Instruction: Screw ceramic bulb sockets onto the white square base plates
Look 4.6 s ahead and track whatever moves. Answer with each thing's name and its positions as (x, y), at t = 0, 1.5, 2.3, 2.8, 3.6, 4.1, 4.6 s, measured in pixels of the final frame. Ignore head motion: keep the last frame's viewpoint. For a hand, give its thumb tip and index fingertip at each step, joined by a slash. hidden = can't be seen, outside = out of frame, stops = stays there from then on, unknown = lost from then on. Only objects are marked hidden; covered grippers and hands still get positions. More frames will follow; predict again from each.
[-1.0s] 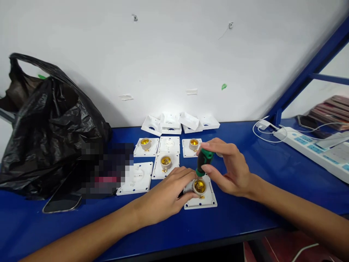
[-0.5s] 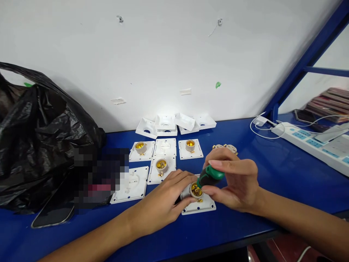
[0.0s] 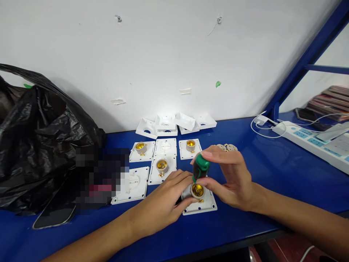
green and black screwdriver: (200, 168) (214, 164) (207, 169) (208, 170) (208, 175) (202, 172) (211, 171)
right hand: (199, 184)/(204, 157) (211, 172)/(222, 149) (210, 183)/(212, 157) (210, 183)/(212, 157) (204, 190)/(209, 165) (206, 187)/(206, 162) (202, 184)/(212, 162)

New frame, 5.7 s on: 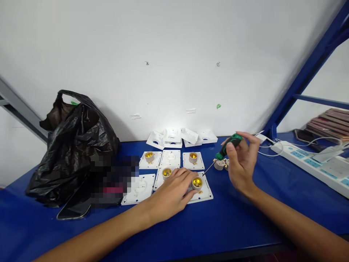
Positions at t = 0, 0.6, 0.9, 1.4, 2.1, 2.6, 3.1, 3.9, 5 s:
green and black screwdriver: (225, 150) (222, 150) (221, 148) (222, 149) (236, 137) (234, 137) (233, 139) (231, 139) (226, 142)
ceramic bulb socket: (197, 183) (197, 177) (197, 177) (197, 177) (197, 177) (196, 165) (169, 153) stops
white square base plate: (198, 188) (197, 182) (197, 182) (197, 182) (197, 182) (200, 171) (171, 157) stops
white square base plate: (171, 158) (171, 158) (176, 154) (176, 148) (230, 199) (233, 202) (233, 202) (233, 202) (208, 190)
left hand: (197, 192)/(200, 181) (179, 161)/(177, 156) (181, 163)/(179, 157) (182, 156)/(179, 151) (220, 213)/(222, 211) (203, 169)/(201, 166) (175, 154)/(172, 153) (215, 191)/(215, 179) (206, 193)/(210, 188)
right hand: (228, 145)/(237, 136) (222, 142)/(225, 134) (220, 144)/(223, 134) (221, 144)/(225, 134) (238, 130)/(243, 124) (234, 133)/(240, 126) (233, 134)/(238, 126) (231, 136)/(236, 128) (224, 137)/(231, 129)

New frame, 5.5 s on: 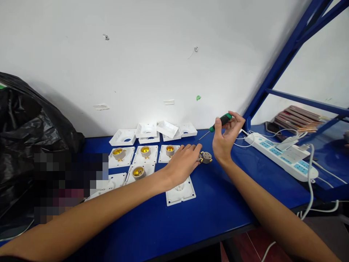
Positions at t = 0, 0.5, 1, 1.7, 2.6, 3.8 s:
green and black screwdriver: (218, 124) (216, 125) (208, 133) (197, 141) stops
white square base plate: (180, 189) (180, 189) (180, 189) (180, 188) (182, 200) (180, 195)
ceramic bulb socket: (200, 157) (204, 156) (180, 172) (178, 182) (179, 190) (178, 189)
left hand: (197, 160)/(201, 153) (199, 169)/(206, 172) (181, 177)/(186, 167) (183, 190)/(185, 175) (182, 197)/(187, 185) (183, 199)/(185, 183)
right hand: (218, 119)/(229, 113) (215, 121)/(225, 114) (205, 130)/(215, 121) (196, 138)/(204, 127) (195, 139)/(202, 129) (195, 139)/(202, 129)

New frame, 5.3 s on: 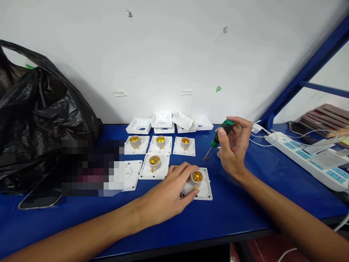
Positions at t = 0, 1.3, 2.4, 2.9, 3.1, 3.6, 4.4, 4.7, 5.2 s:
green and black screwdriver: (220, 135) (220, 135) (218, 137) (218, 137) (218, 137) (218, 138) (212, 145) (210, 147) (209, 141)
left hand: (197, 190)/(202, 173) (193, 215)/(196, 170) (197, 186)/(201, 174) (200, 192)/(202, 177) (201, 193)/(203, 180) (199, 194)/(201, 180) (196, 188)/(196, 181) (196, 189)/(193, 181) (192, 187)/(194, 178)
right hand: (219, 131)/(228, 120) (219, 131)/(227, 121) (217, 133)/(225, 122) (216, 133)/(224, 123) (216, 134)/(224, 123) (216, 134)/(223, 123) (209, 140)/(214, 128) (206, 142)/(212, 131) (206, 139)/(212, 126)

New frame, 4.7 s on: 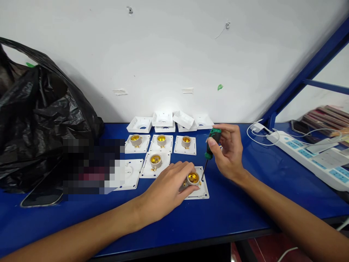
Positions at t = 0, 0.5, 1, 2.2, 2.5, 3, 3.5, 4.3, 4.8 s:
green and black screwdriver: (212, 146) (210, 139) (202, 145) (213, 133) (217, 131) (221, 131) (221, 138) (206, 146) (206, 146)
small dark screw: hidden hidden hidden (206, 157) (199, 161) (198, 159) (190, 167) hidden hidden
left hand: (197, 188)/(194, 180) (193, 185)/(195, 177) (194, 186)/(196, 177) (193, 186)/(197, 176) stops
right hand: (208, 141)/(213, 129) (208, 137)/(213, 125) (194, 149)/(201, 136) (205, 135)/(214, 120) (212, 126)/(222, 112) (216, 126)/(230, 115) (216, 136)/(234, 122) (200, 151)/(213, 132) (200, 152)/(214, 131)

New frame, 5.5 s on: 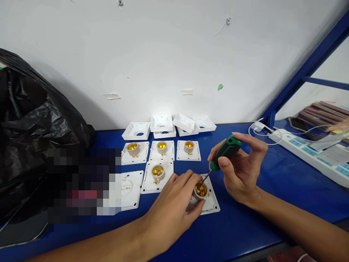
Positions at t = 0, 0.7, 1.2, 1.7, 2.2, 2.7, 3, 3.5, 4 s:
green and black screwdriver: (222, 155) (219, 157) (218, 158) (218, 160) (217, 159) (213, 161) (218, 160) (216, 160) (214, 161)
right hand: (216, 161)/(234, 138) (212, 166)/(229, 142) (210, 166)/(229, 142) (207, 169)/(230, 146) (208, 169)/(228, 146) (205, 173)/(220, 145) (209, 169)/(228, 145) (207, 171)/(227, 145) (205, 172)/(224, 145)

